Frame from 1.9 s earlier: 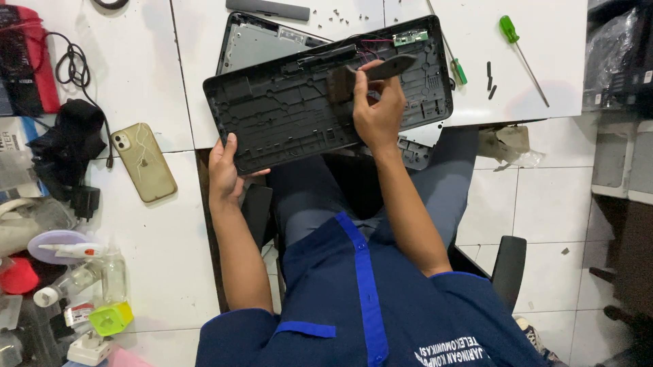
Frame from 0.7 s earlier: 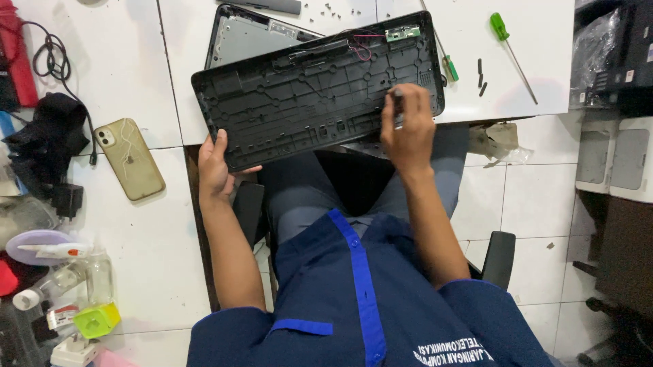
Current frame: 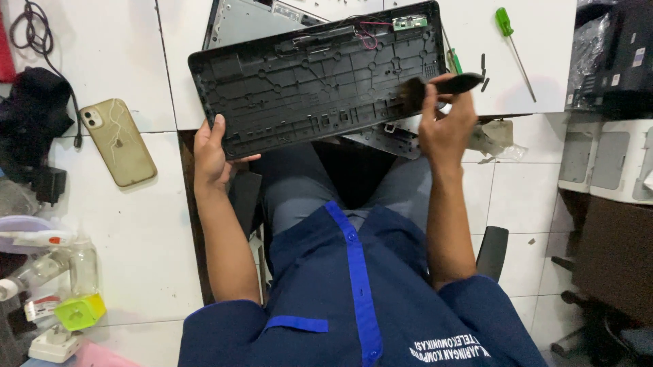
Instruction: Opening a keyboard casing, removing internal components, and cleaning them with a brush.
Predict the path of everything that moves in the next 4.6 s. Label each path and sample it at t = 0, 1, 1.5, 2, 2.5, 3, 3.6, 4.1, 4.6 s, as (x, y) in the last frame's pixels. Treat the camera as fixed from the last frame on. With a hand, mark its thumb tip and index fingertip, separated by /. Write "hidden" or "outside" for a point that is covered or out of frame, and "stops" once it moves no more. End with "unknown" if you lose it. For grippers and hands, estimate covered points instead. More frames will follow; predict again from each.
black keyboard back cover: (321, 80) (321, 81) (320, 81) (320, 83) (322, 83) (310, 83) (282, 47) (251, 31) (231, 23)
black-handled paintbrush: (439, 89) (424, 103) (435, 110) (433, 106) (434, 110) (450, 124) (470, 105) outside outside
left hand: (217, 113)/(227, 113) (216, 115)/(228, 112) (215, 114)/(228, 112) (217, 114)/(229, 113) (216, 114)/(228, 112) (205, 111)/(215, 114) (175, 117)/(178, 108) (162, 120)/(174, 114) (151, 124)/(163, 119)
right hand: (431, 87)/(433, 81) (423, 98)/(422, 90) (428, 108)/(426, 104) (426, 101)/(423, 101) (431, 107)/(427, 105) (449, 116)/(443, 105) (466, 101)/(465, 86) outside outside

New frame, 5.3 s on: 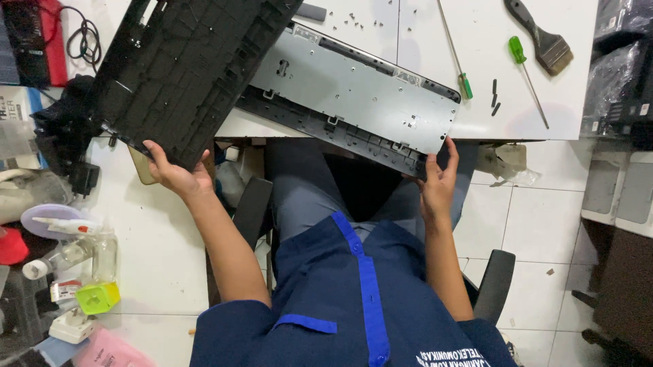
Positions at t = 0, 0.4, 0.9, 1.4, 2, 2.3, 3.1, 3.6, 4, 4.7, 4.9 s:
black keyboard back cover: (204, 46) (182, 51) (194, 53) (222, 44) (231, 33) (227, 37) (231, 44) (219, 63) stops
keyboard body with circuit membrane: (347, 100) (346, 101) (363, 124) (369, 129) (370, 127) (372, 132) (365, 137) (362, 139) (352, 138) (344, 133) (342, 129)
silver metal backing plate: (349, 92) (348, 93) (365, 117) (371, 122) (372, 120) (374, 125) (366, 132) (363, 134) (353, 131) (345, 127) (343, 122)
left hand: (143, 139)/(157, 142) (134, 142)/(152, 145) (148, 131)/(162, 133) (166, 120)/(168, 119) (165, 112)/(166, 119) (166, 110)/(154, 120) (213, 107)/(160, 101) (236, 127)/(214, 109) (256, 138)/(242, 124) (247, 135)/(232, 124) (247, 135)/(232, 125)
right hand: (433, 154)/(449, 138) (436, 159)/(453, 144) (458, 176)/(474, 157) (463, 173)/(479, 154) (462, 173)/(477, 153) (466, 174)/(480, 154) (458, 175)/(471, 154) (460, 169)/(472, 149) (453, 161)/(463, 140) (447, 151)/(459, 130) (448, 142)/(457, 122)

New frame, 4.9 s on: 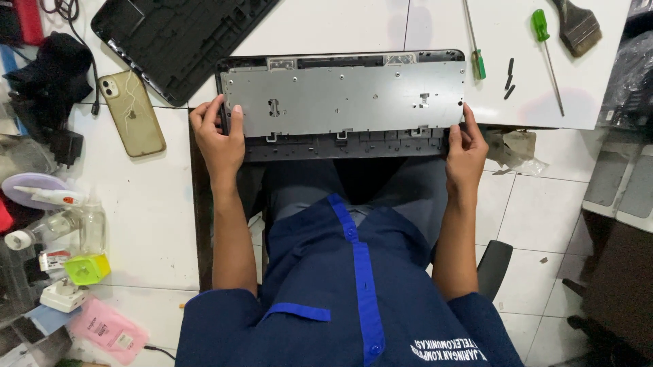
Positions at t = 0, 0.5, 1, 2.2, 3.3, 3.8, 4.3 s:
silver metal backing plate: (343, 99) (342, 95) (343, 96) (346, 98) (347, 99) (366, 111) (390, 107)
left hand: (238, 108)/(223, 97) (244, 110)/(224, 96) (248, 113)/(223, 94) (244, 116)/(227, 103) (233, 116)/(221, 105) (231, 128)/(209, 110) (224, 87)/(207, 54)
right hand: (454, 125)/(466, 104) (452, 118)/(469, 104) (453, 116)/(465, 107) (453, 119)/(471, 103) (458, 117)/(472, 100) (498, 129)/(500, 110) (531, 162)/(585, 152)

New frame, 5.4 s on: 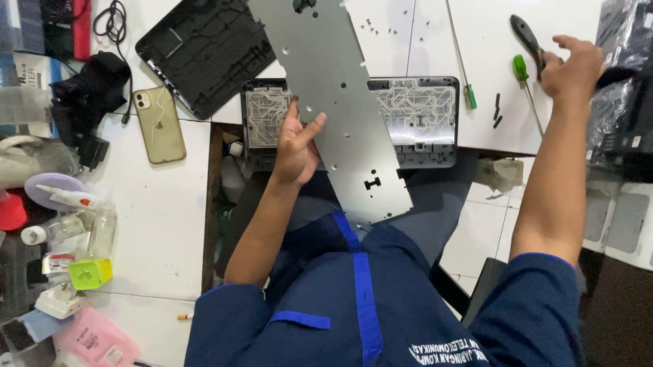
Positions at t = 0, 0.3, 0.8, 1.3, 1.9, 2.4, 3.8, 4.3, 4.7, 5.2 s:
black-handled paintbrush: (538, 53) (543, 51) (586, 18) (443, 74) (514, 29) (497, 25) (411, 170) (407, 162) (390, 203) (377, 217)
silver metal backing plate: (332, 102) (338, 95) (360, 101) (410, 113) (406, 139) (407, 138) (381, 116) (384, 116) (378, 105) (378, 101)
left hand: (322, 115)/(311, 86) (333, 116)/(325, 93) (350, 114)/(349, 93) (391, 160)/(394, 101) (388, 169)/(404, 116) (385, 174)/(402, 121) (358, 104)/(368, 89) (357, 102)/(372, 88) (357, 92)/(366, 85) (362, 75)/(357, 57)
right hand: (548, 49)/(553, 37) (538, 57)/(547, 46) (571, 22)/(591, 7) (420, 98)/(435, 68) (484, 25)/(503, 21) (485, 23)/(496, 17) (394, 180)/(393, 180) (393, 174)/(395, 171) (375, 212)/(376, 208) (368, 226)/(364, 218)

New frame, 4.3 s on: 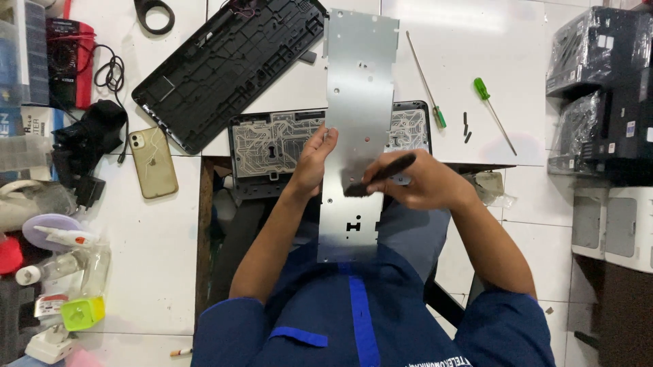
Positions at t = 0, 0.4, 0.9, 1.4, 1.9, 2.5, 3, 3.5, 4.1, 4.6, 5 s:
black-handled paintbrush: (377, 176) (365, 215) (355, 230) (382, 224) (411, 147) (410, 173) (448, 150) (446, 154) (451, 95) (421, 117) (415, 123)
silver metal backing plate: (357, 138) (350, 128) (351, 125) (339, 126) (338, 115) (315, 123) (379, 128) (373, 118) (357, 143) (364, 129) (351, 132)
left hand: (330, 127)/(344, 114) (330, 119)/(338, 112) (333, 103)/(328, 88) (318, 95)/(322, 78) (314, 106)/(315, 97) (245, 147)/(306, 82) (272, 132)/(294, 122) (283, 135)/(314, 115) (260, 154)/(307, 130) (247, 150)/(291, 126) (248, 152)/(295, 124)
right hand: (365, 187)/(365, 185) (351, 224)/(351, 220) (347, 238)/(342, 232) (369, 236)/(367, 229) (396, 154)/(384, 140) (428, 143)/(393, 141) (423, 145)/(431, 118) (438, 131)/(405, 145) (445, 72)/(429, 84) (411, 93)/(381, 107) (407, 106)/(390, 107)

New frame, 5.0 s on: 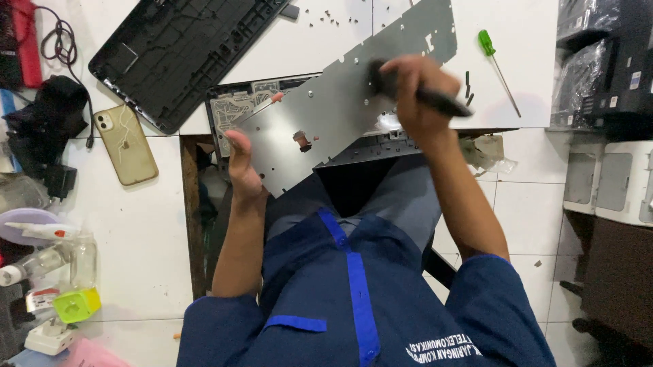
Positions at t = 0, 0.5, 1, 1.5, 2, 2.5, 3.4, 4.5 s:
black-handled paintbrush: (416, 90) (489, 49) (499, 78) (554, 36) (540, 47) (518, 58) stops
silver metal backing plate: (345, 102) (344, 102) (342, 104) (349, 106) (302, 97) (339, 108) (324, 105) (323, 114)
left hand: (229, 131)/(281, 95) (212, 138)/(260, 103) (198, 146)/(249, 105) (181, 156)/(238, 119) (159, 156)/(202, 119) (178, 142)/(226, 121) (216, 137)/(214, 126) (241, 149)/(211, 133)
right hand: (408, 69)/(388, 71) (497, 18)/(465, 24) (499, 48)/(466, 48) (559, 3)/(533, 15) (525, 35)/(532, 41) (461, 69)/(503, 2) (433, 86)/(430, 89) (413, 108)/(433, 87)

